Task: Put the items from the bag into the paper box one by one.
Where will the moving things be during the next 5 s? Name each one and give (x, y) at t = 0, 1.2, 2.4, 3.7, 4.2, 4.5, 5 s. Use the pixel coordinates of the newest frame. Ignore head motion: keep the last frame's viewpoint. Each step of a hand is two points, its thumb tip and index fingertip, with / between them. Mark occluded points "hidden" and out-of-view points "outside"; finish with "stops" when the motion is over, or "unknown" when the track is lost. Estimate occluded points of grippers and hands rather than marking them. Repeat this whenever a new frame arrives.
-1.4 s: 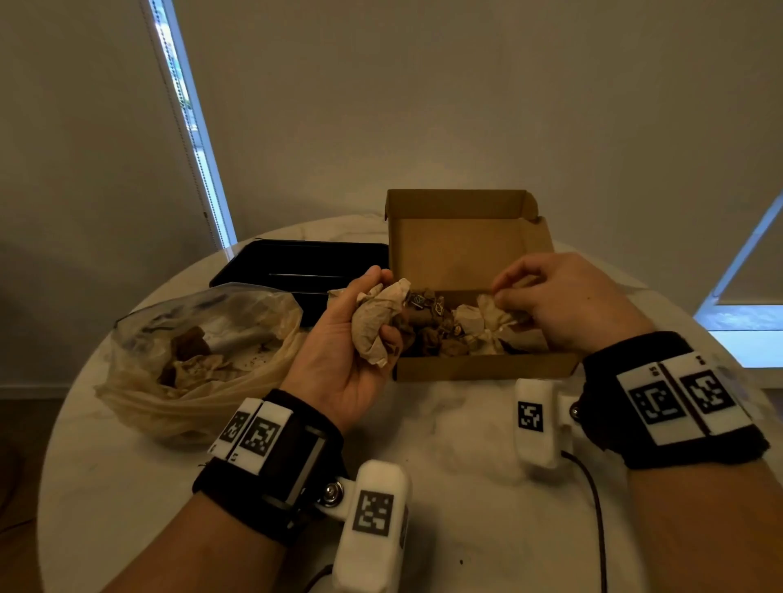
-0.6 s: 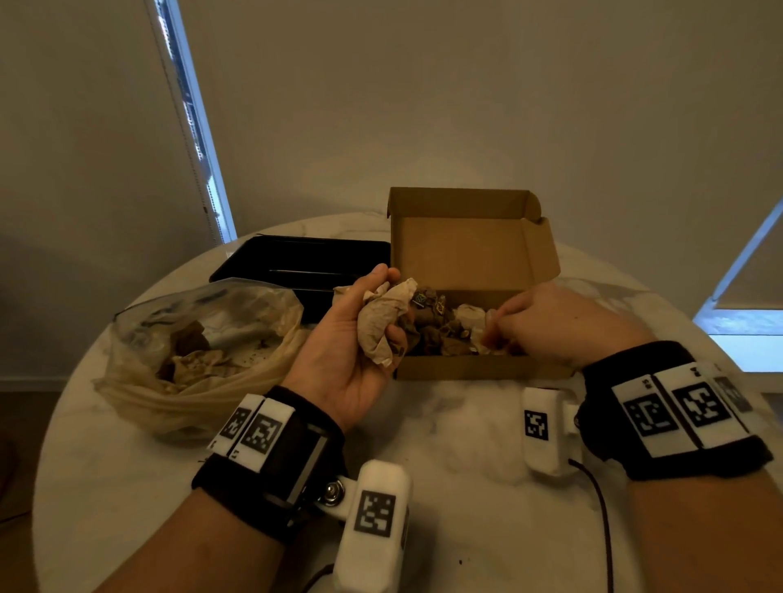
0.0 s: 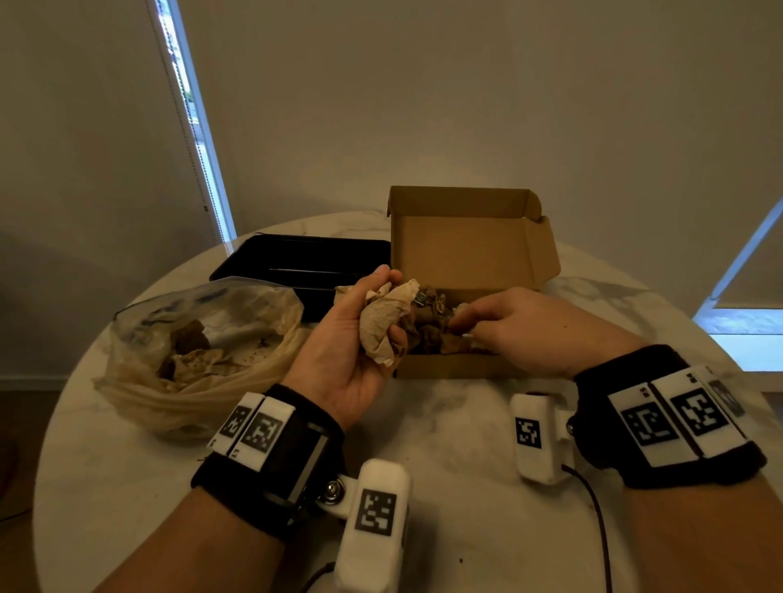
beige tea bag: (384, 320) (434, 268) (488, 280) (505, 321) hidden hidden hidden
bunch of beige and brown tea bags: (394, 328) (390, 317) (378, 315) (378, 315) (380, 315) (390, 319) (398, 319)
square beige tea bag: hidden hidden hidden hidden (391, 300) (403, 304) (438, 283)
left hand: (385, 269)/(404, 277) (393, 266)/(422, 274) (402, 283)/(412, 283) (400, 289)/(406, 300) (376, 264)/(418, 283) (377, 263)/(429, 287) (422, 272)/(441, 284)
right hand: (468, 325)/(440, 331) (461, 241)/(454, 239) (488, 284)/(486, 280) (493, 324)/(514, 348) (391, 300)/(383, 263) (420, 268)/(411, 276) (466, 245)/(463, 254)

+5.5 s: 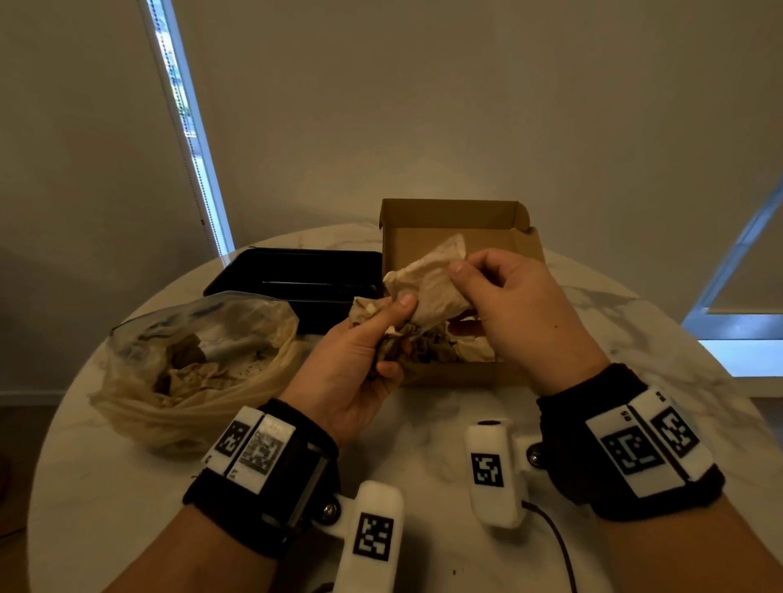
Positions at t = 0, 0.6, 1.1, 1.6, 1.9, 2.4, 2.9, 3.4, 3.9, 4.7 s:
square beige tea bag: (429, 282) (448, 270) (494, 312) (487, 321) (483, 321) hidden hidden hidden hidden hidden
wrinkled tan tea bag: hidden hidden hidden hidden hidden (380, 321) (406, 293) (429, 291) (502, 307) (506, 336)
left hand: (409, 299)/(419, 298) (404, 297)/(414, 303) (404, 301)/(412, 309) (402, 299)/(412, 309) (402, 300)/(413, 311) (368, 278)/(409, 305) (390, 283)/(417, 300) (402, 295)/(409, 295) (404, 306)/(408, 304) (406, 307)/(413, 308)
right hand: (444, 258)/(439, 279) (467, 278)/(469, 265) (521, 301)/(519, 297) (496, 317)/(495, 337) (494, 325)/(503, 347) (388, 289)/(395, 295) (428, 259)/(421, 273) (433, 268)/(428, 269) (489, 300)/(492, 292) (529, 291)/(525, 283)

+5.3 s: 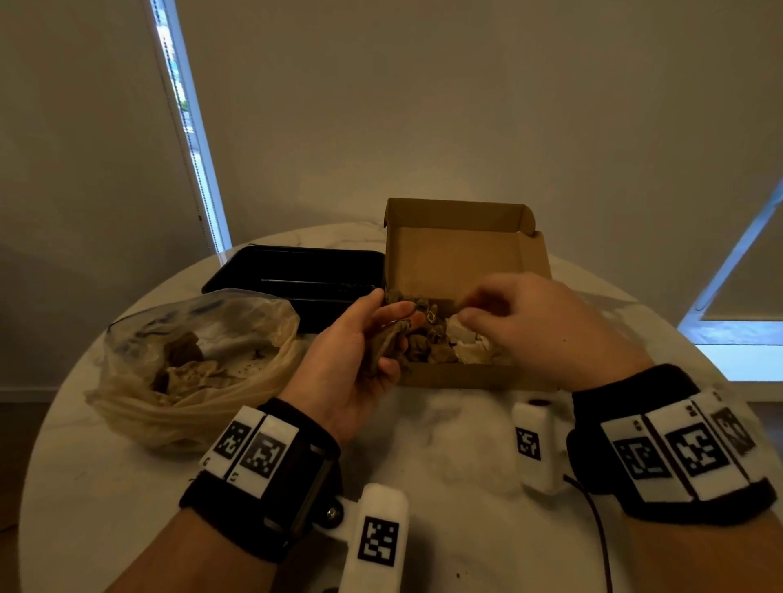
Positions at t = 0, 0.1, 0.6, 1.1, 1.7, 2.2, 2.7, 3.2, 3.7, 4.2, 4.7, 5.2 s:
dark brown tea bag: (387, 341) (387, 340) (440, 270) (421, 322) (425, 317) (420, 314) (430, 316) (459, 293) (444, 307) hidden hidden hidden
brown tea bag with string: hidden hidden hidden hidden hidden hidden hidden hidden hidden hidden (353, 336) (400, 291)
left hand: (383, 293)/(416, 311) (383, 291)/(416, 309) (379, 291)/(404, 305) (415, 299)/(422, 296) (417, 302)/(418, 295) (412, 299)/(415, 294) (404, 289)/(421, 292) (379, 335)/(379, 316) (378, 343)/(378, 323) (362, 317)/(370, 313) (313, 276)/(362, 285) (376, 283)/(397, 287)
right hand: (453, 306)/(447, 309) (413, 325)/(397, 305) (457, 258)/(448, 254) (432, 291)/(422, 290) (441, 278)/(445, 280) (429, 296)/(437, 286) (430, 292)/(437, 292) (455, 278)/(459, 277) (435, 307)/(445, 311) (443, 298)/(449, 313) (364, 326)/(370, 330) (422, 266)/(421, 279)

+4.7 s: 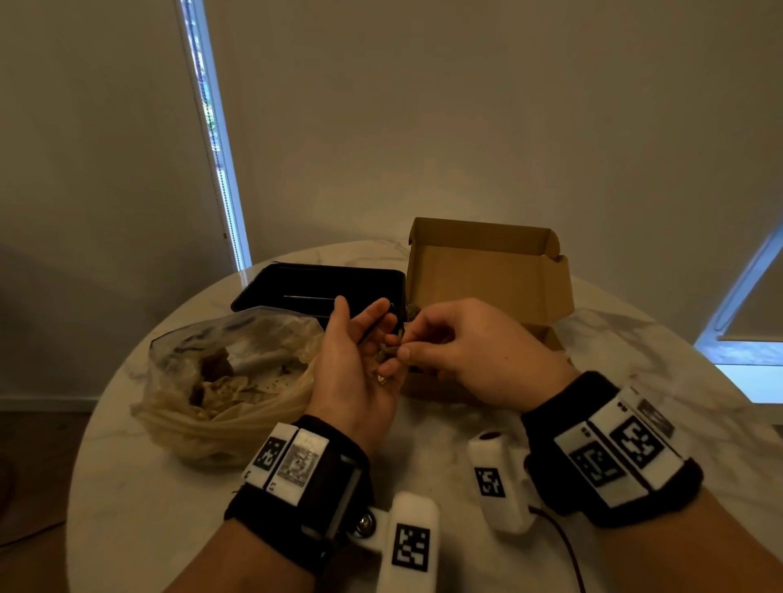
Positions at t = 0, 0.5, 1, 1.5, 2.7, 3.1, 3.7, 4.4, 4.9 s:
brown tea bag with string: (380, 355) (428, 312) (440, 328) (455, 341) (464, 347) (415, 329) (432, 348) (407, 322) (461, 337)
left hand: (344, 297)/(389, 305) (405, 304)/(423, 308) (433, 318)/(436, 311) (453, 326)/(456, 312) (460, 332)/(466, 320) (411, 313)/(411, 296) (436, 328)/(439, 314) (402, 314)/(397, 293) (451, 332)/(453, 314)
right hand: (394, 346)/(400, 350) (451, 289)/(449, 301) (442, 314)/(443, 315) (466, 292)/(459, 297) (458, 295)/(453, 301) (449, 312)/(448, 319) (468, 270)/(460, 274) (436, 318)/(430, 323) (462, 299)/(452, 307)

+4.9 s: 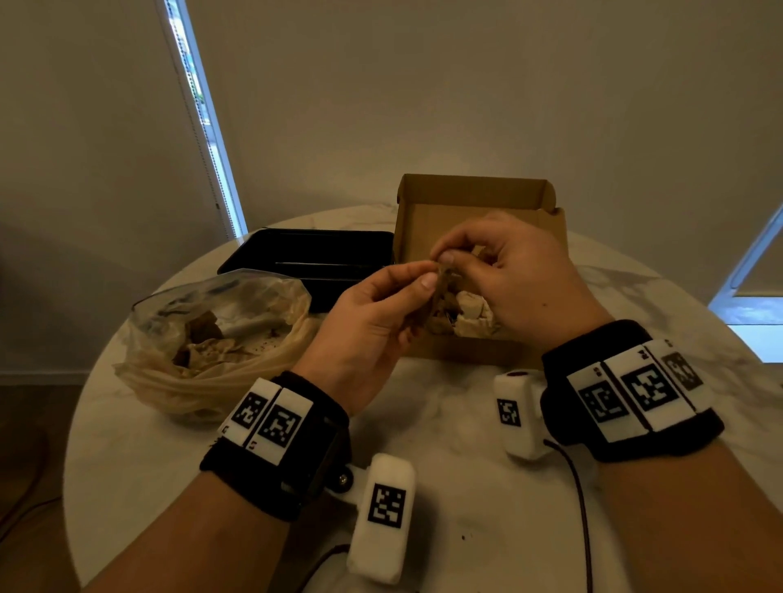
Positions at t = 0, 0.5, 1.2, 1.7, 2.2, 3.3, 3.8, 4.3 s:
brown tea bag with string: (440, 290) (403, 275) (460, 283) (431, 295) (413, 302) hidden hidden hidden
clump of pale tea bags: (215, 356) (215, 356) (215, 356) (215, 356) (215, 356) (189, 365) (187, 334) (214, 247)
left hand: (429, 284)/(434, 268) (394, 271)/(390, 259) (383, 304)/(384, 287) (393, 318)/(394, 304) (393, 314)/(398, 303) (155, 353)/(135, 323) (151, 341)/(136, 312) (148, 290)/(127, 279)
right hand: (441, 251)/(430, 259) (416, 267)/(419, 254) (463, 267)/(473, 266) (427, 272)/(434, 289) (428, 298)/(426, 297) (192, 387)/(182, 358) (215, 320)/(205, 312) (223, 251)/(221, 244)

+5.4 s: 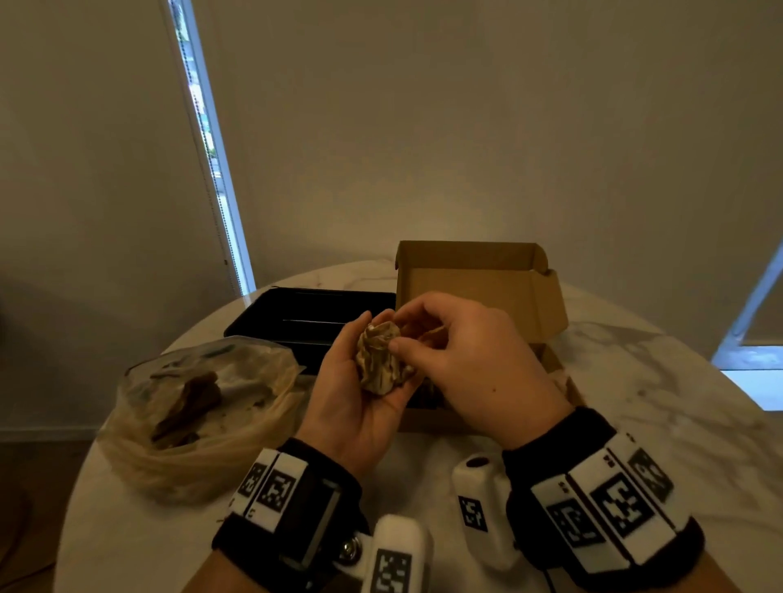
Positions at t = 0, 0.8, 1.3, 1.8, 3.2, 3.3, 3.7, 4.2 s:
clump of pale tea bags: (382, 358) (389, 360) (376, 358) (380, 347) (391, 362) (390, 361) (389, 362) (363, 353)
small cream tea bag: hidden hidden hidden (387, 329) (472, 356) (470, 368) (483, 371) hidden
left hand: (374, 313)/(403, 310) (372, 321)/(408, 310) (361, 325)/(394, 313) (355, 323)/(402, 313) (410, 330)/(421, 334) (406, 328)/(419, 331) (401, 328)/(417, 332) (365, 318)/(381, 321)
right hand: (388, 335)/(388, 319) (397, 329)/(415, 331) (384, 344)/(381, 348) (400, 327)/(398, 336) (478, 349)/(484, 348) (478, 365)/(483, 363) (488, 374)/(496, 375) (416, 446)/(436, 455)

